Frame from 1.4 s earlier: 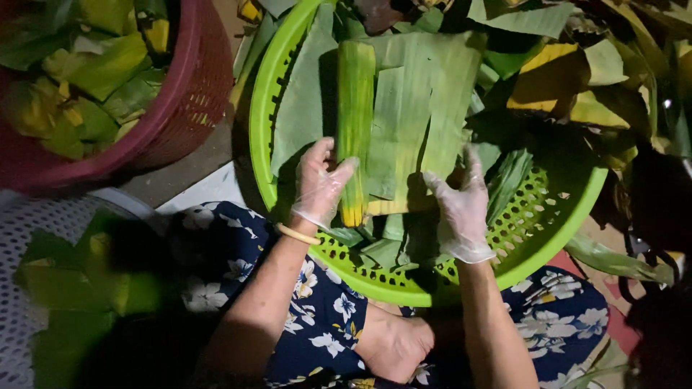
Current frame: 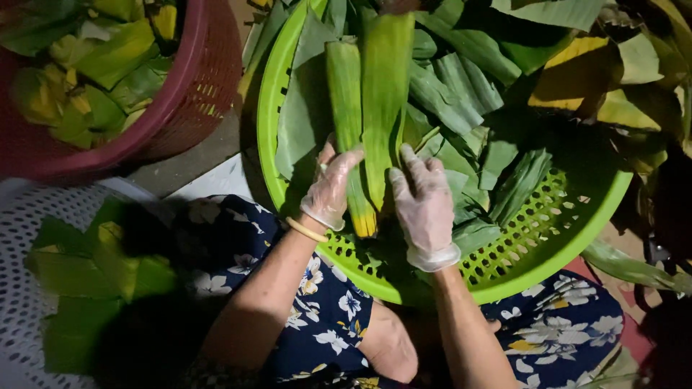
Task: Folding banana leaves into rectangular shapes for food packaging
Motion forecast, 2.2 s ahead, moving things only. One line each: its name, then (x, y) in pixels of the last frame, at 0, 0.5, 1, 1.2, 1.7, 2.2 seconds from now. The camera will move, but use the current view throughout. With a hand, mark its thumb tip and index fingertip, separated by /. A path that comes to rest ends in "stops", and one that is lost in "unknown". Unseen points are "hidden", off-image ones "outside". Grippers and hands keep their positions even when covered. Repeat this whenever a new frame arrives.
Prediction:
green banana leaf with yellow edge: (373, 121) (367, 122) (391, 145) (397, 148) (424, 197) (395, 242)
left hand: (318, 154)/(335, 142) (361, 150)/(357, 134) (411, 183)/(375, 148) (422, 188)/(396, 147) (417, 232)/(405, 186) (402, 252)/(426, 203)
right hand: (394, 172)/(402, 147) (383, 183)/(386, 158) (400, 177)/(421, 164) (404, 177)/(424, 169) (430, 168)/(446, 151) (437, 263)/(397, 198)

